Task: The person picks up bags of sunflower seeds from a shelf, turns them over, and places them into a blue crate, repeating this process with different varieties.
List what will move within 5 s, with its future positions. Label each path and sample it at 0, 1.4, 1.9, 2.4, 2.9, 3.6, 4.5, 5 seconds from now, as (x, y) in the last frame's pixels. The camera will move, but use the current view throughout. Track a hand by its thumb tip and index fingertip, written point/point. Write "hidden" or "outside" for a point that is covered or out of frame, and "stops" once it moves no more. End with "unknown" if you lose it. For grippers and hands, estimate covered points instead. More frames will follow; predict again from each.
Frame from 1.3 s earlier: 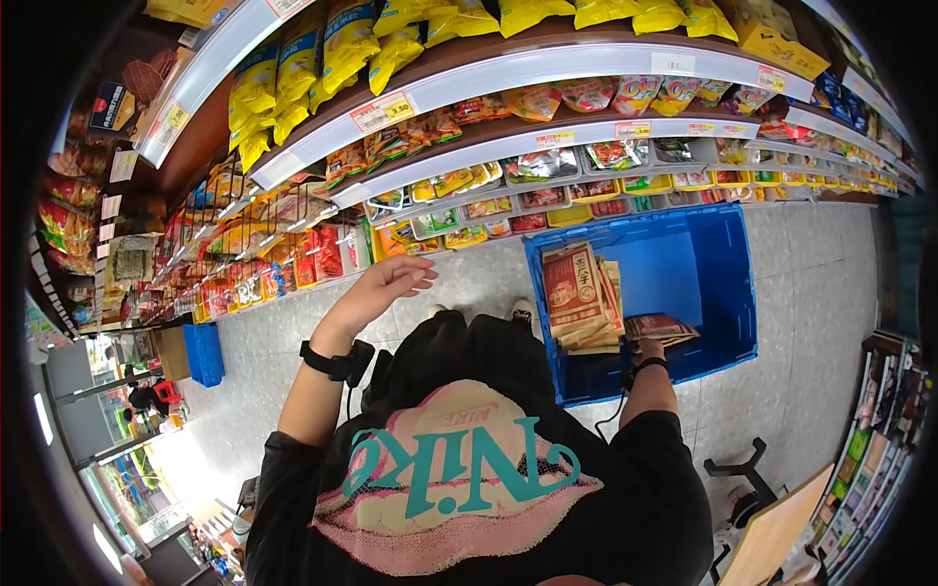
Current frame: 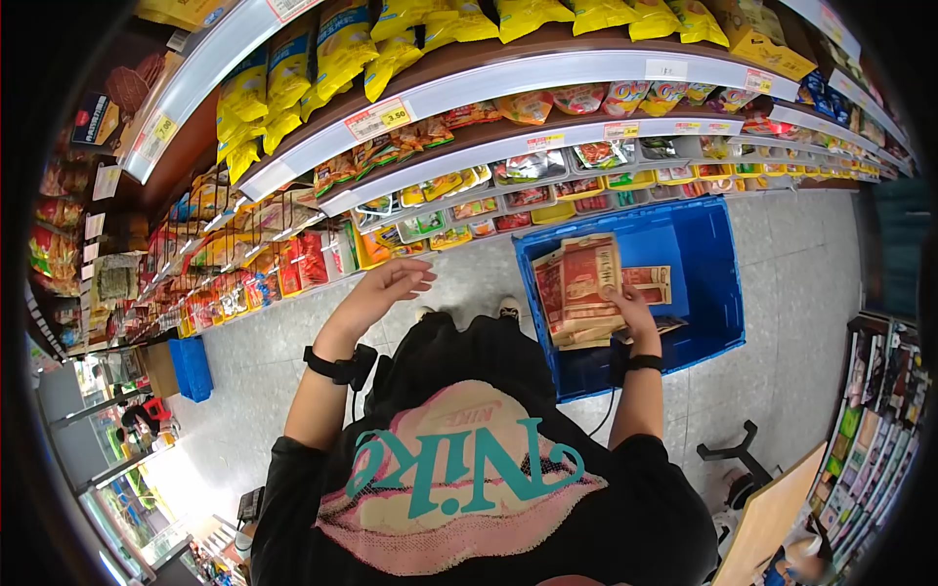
red and tan seed bag: (591, 272) (552, 302) stops
yellow sunflower seed bag: hidden hidden (124, 249) (124, 249) (124, 249) (124, 249) (122, 244) (115, 265)
left hand: (416, 276)/(428, 268) (344, 298)/(360, 289) (241, 340)/(253, 327) (217, 360)/(225, 350) (196, 307)/(205, 298) (140, 289)/(144, 280) (141, 320)/(145, 311) (135, 314)/(136, 304)
right hand: (611, 290)/(615, 290) (584, 267)/(584, 261) (349, 279)/(351, 273) (269, 291)/(271, 283) (255, 242)/(259, 237) (171, 302)/(172, 298) (130, 254)/(134, 240) (127, 274)/(129, 267)

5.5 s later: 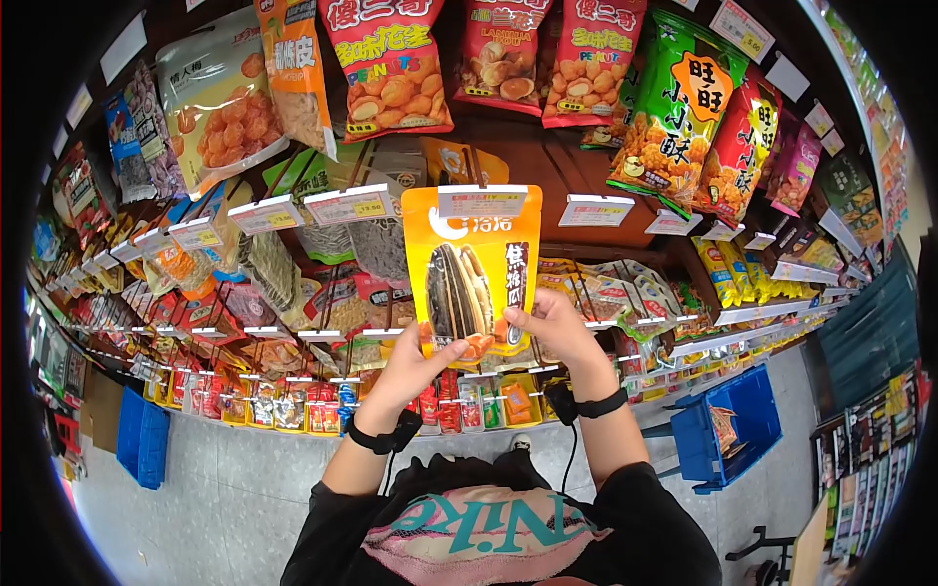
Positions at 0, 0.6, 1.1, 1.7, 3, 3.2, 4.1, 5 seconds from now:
yellow sunflower seed bag: (471, 274) (454, 323) (415, 335) (424, 343) (424, 350) (424, 351) (459, 346) (694, 412)
yellow sunflower seed bag: (466, 163) (466, 163) (466, 185) (480, 226) (479, 263) (473, 264) hidden (683, 395)
left hand: (461, 343)/(455, 315) (434, 388)/(438, 374) (404, 397)/(407, 385) (409, 403)/(409, 388) (407, 415)/(411, 397) (407, 417)/(412, 399) (439, 409)/(440, 394) (664, 458)/(648, 423)
right hand: (506, 313)/(500, 307) (514, 260)/(506, 248) (477, 226)/(484, 213) (516, 229)/(519, 237) (529, 283)/(522, 293) (528, 292)/(518, 304) (517, 350)/(501, 350) (701, 425)/(692, 427)

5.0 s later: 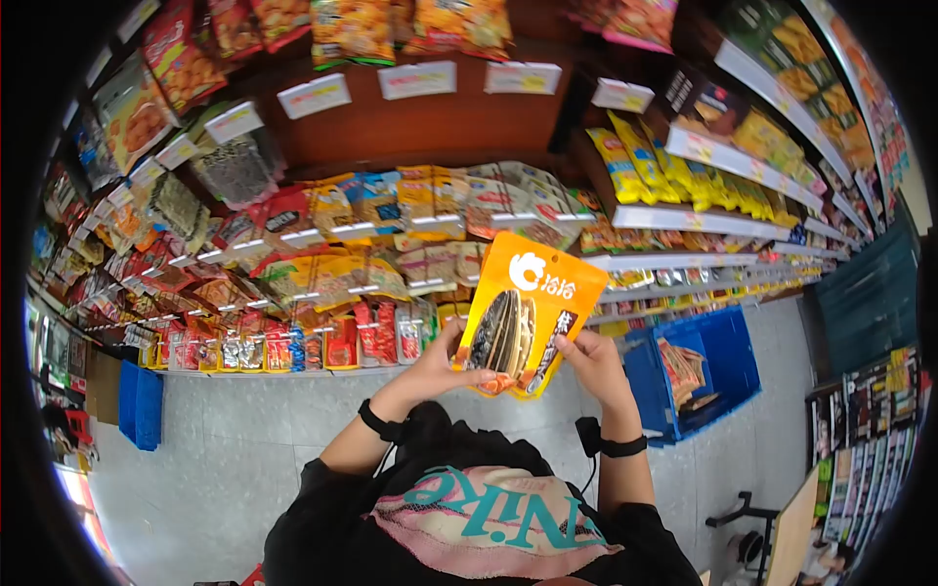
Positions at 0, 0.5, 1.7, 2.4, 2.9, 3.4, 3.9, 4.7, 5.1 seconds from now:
yellow sunflower seed bag: (528, 316) (632, 313) (693, 355) (704, 345) (714, 347) (693, 357) stops
yellow sunflower seed bag: (488, 286) (618, 270) hidden hidden (715, 341) (682, 352) (701, 333) hidden hidden
left hand: (490, 374)/(481, 330) (606, 355)/(600, 312) (649, 300)/(644, 298) (676, 317)/(667, 315) (686, 309)/(679, 308) (686, 317)/(678, 316) (655, 324)/(648, 323) (412, 386)/(413, 378) (316, 334)/(321, 328)
right hand: (557, 340)/(553, 344) (660, 331)/(650, 341) (705, 359)/(699, 365) (712, 355)/(710, 362) (724, 355)/(724, 352) (688, 373)/(685, 368) (691, 337)/(687, 333) (469, 314)/(458, 311) (353, 281)/(340, 279)

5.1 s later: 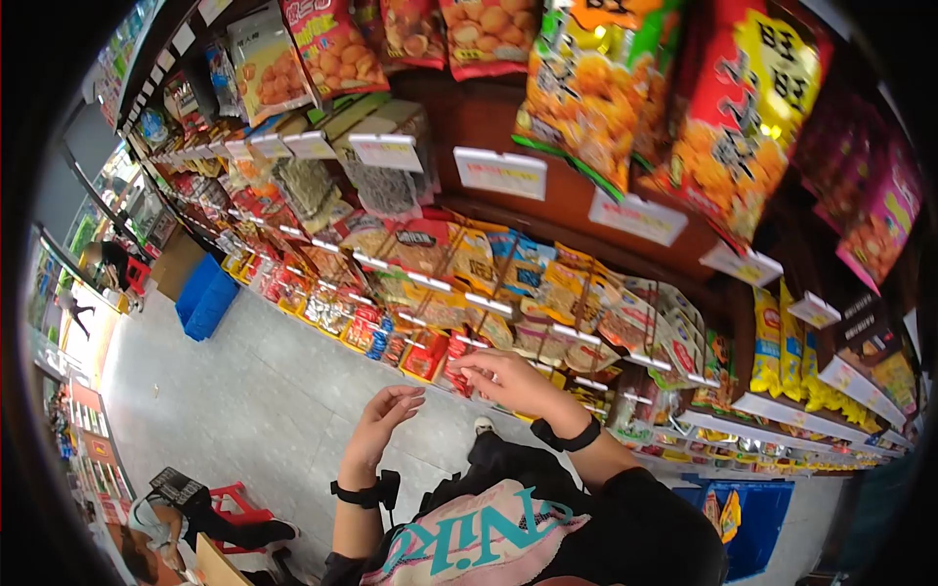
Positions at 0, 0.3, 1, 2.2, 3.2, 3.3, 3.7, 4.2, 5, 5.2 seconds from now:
clear bag of black seeds: (385, 179) (385, 179) (374, 176) (360, 199) (356, 206) (354, 209) (351, 217) (348, 217) (333, 251) (323, 253)
clear bag of black seeds: hidden hidden hidden hidden hidden hidden hidden (367, 128) (367, 128) (371, 172)
left hand: (409, 401)/(416, 392) (380, 317)/(388, 308) (347, 208)/(342, 178) (335, 234)/(342, 210) (332, 244)/(334, 223) (331, 247)/(333, 225) (327, 258)/(328, 234) (322, 260)/(328, 236) (317, 288)/(323, 279) (310, 288)/(317, 280)
right hand: (469, 376)/(457, 365) (452, 311)/(441, 301) (395, 220)/(425, 183) (358, 238)/(372, 220) (351, 247)/(366, 227) (349, 250)/(365, 228) (344, 262)/(363, 237) (345, 263)/(359, 239) (398, 173)/(418, 156) (411, 174)/(426, 159)

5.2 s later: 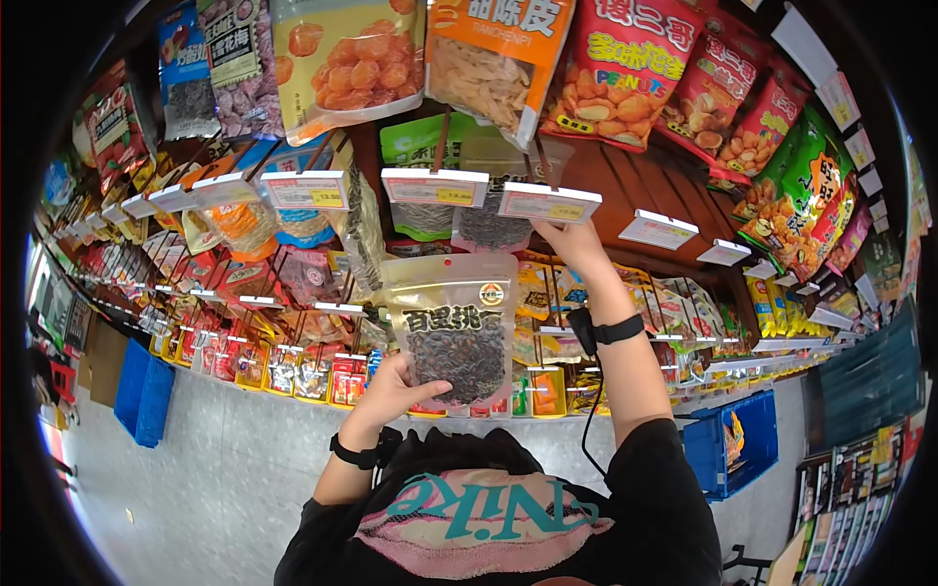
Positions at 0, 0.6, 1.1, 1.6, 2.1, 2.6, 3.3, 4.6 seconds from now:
clear bag of black seeds: (453, 334) (461, 341) (471, 347) (478, 338) (475, 330) (464, 331) (442, 339) hidden
clear bag of black seeds: (494, 221) (497, 225) (524, 255) (517, 254) (506, 256) (492, 247) (459, 252) hidden
clear bag of black seeds: hidden hidden (535, 179) (535, 179) (535, 179) (535, 179) (499, 199) (524, 269)
left hand: (448, 383)/(441, 369) (450, 387)/(446, 370) (457, 390)/(455, 371) (466, 385)/(463, 356) (453, 379)/(445, 345) (445, 377)/(443, 349) (426, 385)/(421, 360) unknown
right hand: (532, 220)/(540, 202) (523, 241)/(528, 239) (545, 296)/(556, 297) (542, 327)/(550, 324) (528, 345)/(529, 336) (548, 271)/(541, 266) (507, 226)/(511, 205) (527, 306)/(524, 290)

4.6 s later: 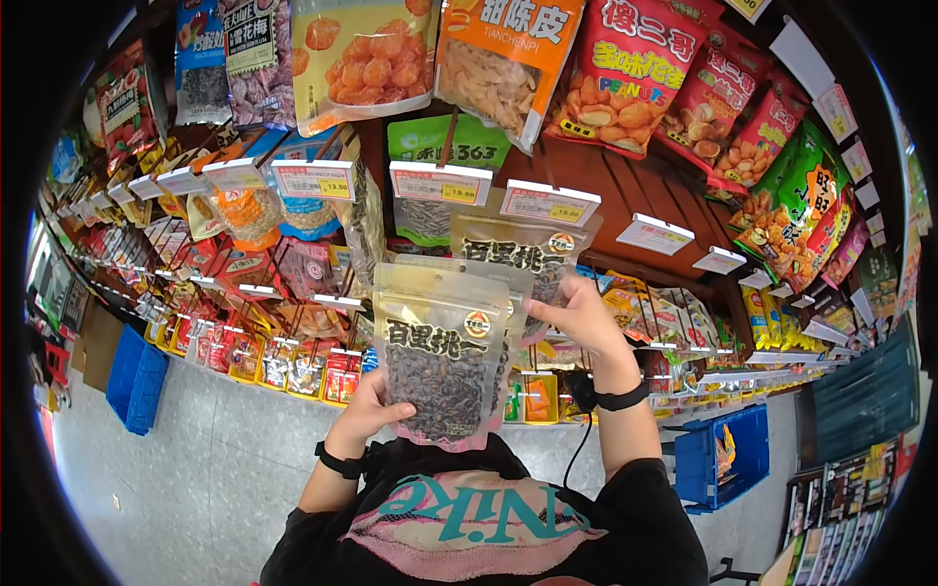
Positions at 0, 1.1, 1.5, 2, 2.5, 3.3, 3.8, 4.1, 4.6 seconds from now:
clear bag of black seeds: hidden (558, 379) (675, 428) (713, 423) (768, 420) (781, 448) (772, 444) (764, 443) (761, 447)
clear bag of black seeds: hidden (631, 357) (720, 411) hidden hidden hidden hidden hidden hidden
clear bag of black seeds: (525, 259) (703, 377) (796, 436) hidden hidden hidden hidden hidden hidden
right hand: (525, 306)/(521, 291) (611, 400)/(610, 400) (707, 439)/(696, 441) (738, 431)/(724, 439) (778, 436)/(766, 441) (782, 461)/(774, 452) (772, 453)/(766, 447) (766, 449)/(761, 449) (761, 451)/(763, 453)

